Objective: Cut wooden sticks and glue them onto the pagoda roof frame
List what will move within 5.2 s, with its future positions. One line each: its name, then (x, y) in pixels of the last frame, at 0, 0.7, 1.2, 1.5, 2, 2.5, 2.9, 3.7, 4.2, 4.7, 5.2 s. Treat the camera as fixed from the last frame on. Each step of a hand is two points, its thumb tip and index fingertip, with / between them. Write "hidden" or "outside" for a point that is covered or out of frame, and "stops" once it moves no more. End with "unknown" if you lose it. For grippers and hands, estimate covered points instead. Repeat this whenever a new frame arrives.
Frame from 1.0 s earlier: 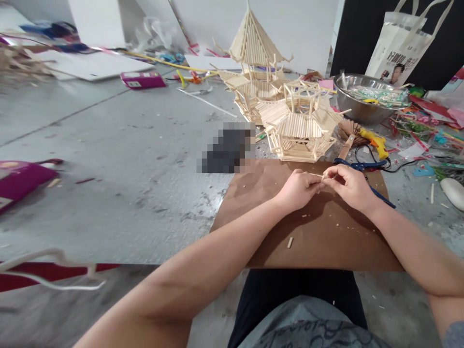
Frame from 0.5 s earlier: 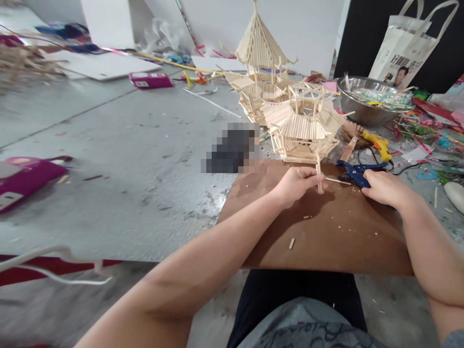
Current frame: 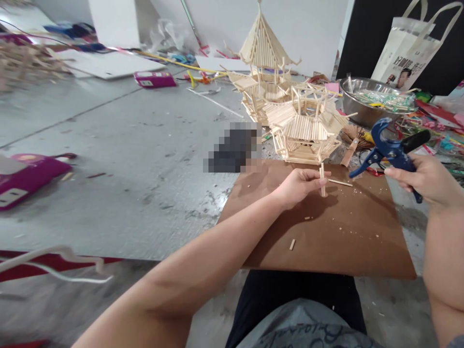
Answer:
blue pipe cutter: (392, 153) (371, 156) (365, 162) (360, 166) (395, 176) (346, 202) (327, 203) (336, 182) (346, 171) (340, 173) (336, 176)
short wooden stick: (323, 184) (326, 193) (331, 187) (332, 188) (319, 179) (326, 187) (319, 175) (324, 187) (323, 182) (326, 183) (327, 184)
short wooden stick: (322, 173) (328, 183) (336, 183) (338, 182) (338, 176) (323, 175) (321, 173) (319, 172) (325, 179) (329, 180) hidden
left hand: (329, 182)/(327, 190) (336, 192)/(334, 197) (333, 195)/(333, 197) (333, 195)/(333, 196) (327, 178)/(325, 180) (328, 180)/(330, 183) (332, 183)/(326, 185) (331, 182)/(327, 185) (325, 189)/(328, 192) (326, 189)/(327, 196) (328, 190)/(332, 194)
right hand: (382, 171)/(385, 168) (359, 181)/(349, 173) (340, 181)/(341, 181) (339, 182)/(341, 182) (353, 174)/(353, 175) (337, 199)/(332, 189) (337, 197)/(328, 187) (329, 198)/(334, 175) (338, 183)/(343, 169) (333, 183)/(332, 174) (333, 184)/(331, 173)

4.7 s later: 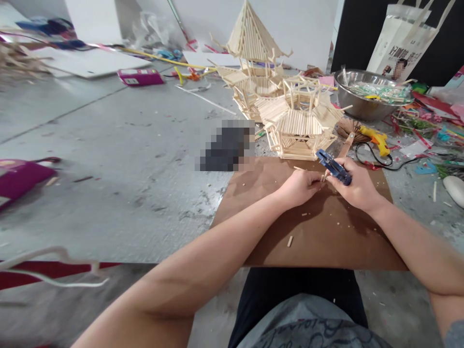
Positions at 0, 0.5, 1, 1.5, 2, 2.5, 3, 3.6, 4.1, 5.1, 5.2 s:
short wooden stick: (326, 175) hidden hidden hidden (322, 168) (317, 165) (319, 166) (320, 166) (321, 167) (322, 163) (322, 163)
left hand: (323, 185)/(324, 191) (324, 185)/(329, 190) (326, 185)/(329, 190) (328, 186)/(331, 186) (321, 176)/(320, 184) (311, 172)/(313, 177) (312, 173)/(313, 179) (317, 174)/(317, 179) (318, 175)/(318, 182) (318, 171)/(317, 175) (316, 169)/(316, 178)
right hand: (329, 178)/(328, 169) (330, 179)/(326, 169) (329, 180)/(325, 171) (329, 180)/(328, 171) (337, 176)/(338, 162) (345, 182)/(338, 164) (345, 182)/(337, 169) (344, 184)/(340, 170) (342, 183)/(341, 174) (340, 181)/(339, 170) (340, 180)/(339, 169)

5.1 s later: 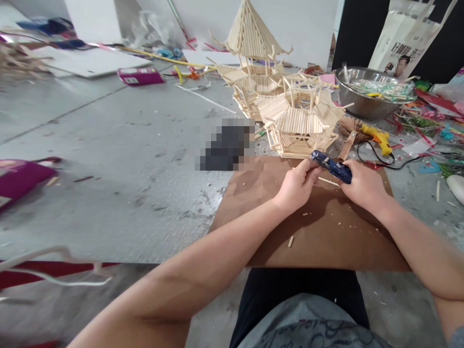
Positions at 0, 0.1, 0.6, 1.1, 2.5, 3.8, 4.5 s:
blue pipe cutter: (333, 166) (333, 166) (330, 168) (333, 168) (336, 178) stops
short wooden stick: (323, 162) (323, 162) (321, 165) (324, 165) (331, 183) (329, 179) (328, 179)
left hand: (319, 170)/(318, 175) (318, 169)/(317, 177) (321, 171)/(321, 174) (326, 170)/(317, 178) (332, 185)/(319, 191) (327, 179)/(318, 187) (327, 181)/(312, 187)
right hand: (341, 180)/(340, 169) (341, 179)/(341, 168) (339, 181)/(338, 169) (336, 181)/(335, 165) (335, 188)/(332, 161) (339, 185)/(332, 165) (339, 185)/(334, 169)

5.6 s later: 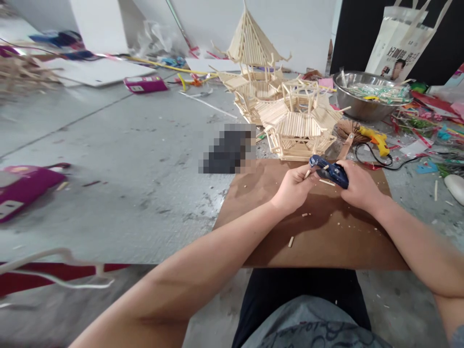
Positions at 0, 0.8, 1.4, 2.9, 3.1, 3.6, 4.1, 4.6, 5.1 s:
blue pipe cutter: (330, 171) (330, 174) (329, 173) (343, 162) (340, 165) (348, 164) stops
short wooden stick: (307, 174) (309, 175) (308, 173) (304, 168) (302, 167) (314, 178) (322, 182) stops
short wooden stick: (321, 170) (323, 173) (321, 173) (313, 176) (313, 171) (322, 181) (326, 180) (323, 180) (321, 180)
left hand: (327, 174)/(314, 186) (327, 179)/(312, 186) (326, 176)/(312, 184) (321, 170)/(316, 174) (320, 170)/(317, 172) (326, 194)/(334, 177) (330, 188)/(332, 186) (324, 185)/(324, 189) (319, 186)/(319, 192)
right hand: (340, 186)/(333, 168) (339, 187)/(332, 170) (339, 186)/(335, 172) (340, 173)/(353, 160) (338, 177)/(351, 163) (327, 180)/(323, 176) (326, 180)/(326, 180) (328, 181)/(321, 174) (331, 184)/(332, 186)

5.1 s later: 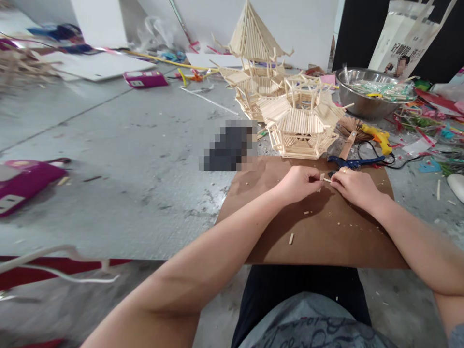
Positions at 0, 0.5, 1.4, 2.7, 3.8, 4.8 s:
long wooden stick: (327, 180) (320, 164) (328, 157) (337, 159) (348, 155) (341, 160)
left hand: (320, 184)/(320, 190) (324, 179)/(322, 185) (323, 181)/(320, 188) (325, 184)/(327, 188) (329, 182)/(334, 179) (327, 187)/(322, 196)

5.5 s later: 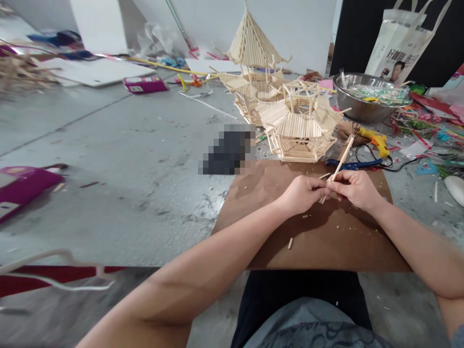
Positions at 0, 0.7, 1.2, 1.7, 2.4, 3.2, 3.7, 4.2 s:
blue pipe cutter: (350, 166) (347, 170) (375, 133) (368, 145) (361, 150) (331, 167) stops
long wooden stick: (342, 160) (326, 146) (325, 144) (329, 146) (321, 133) (335, 145) (337, 148) (339, 149)
short wooden stick: (326, 192) (316, 176) (317, 176) (318, 179) (307, 157) hidden hidden hidden
left hand: (331, 191)/(332, 197) (321, 174)/(319, 182) (322, 175)/(324, 180) (324, 178)/(325, 182) (306, 162)/(312, 165) (310, 168)/(315, 170) (310, 168)/(313, 172) (313, 170)/(316, 171)
right hand: (325, 185)/(327, 187) (353, 180)/(355, 178) (368, 161)/(369, 154) (364, 163)/(353, 153) (357, 169)/(356, 151) (339, 187)/(338, 164) (339, 187)/(336, 171) (344, 185)/(338, 173)

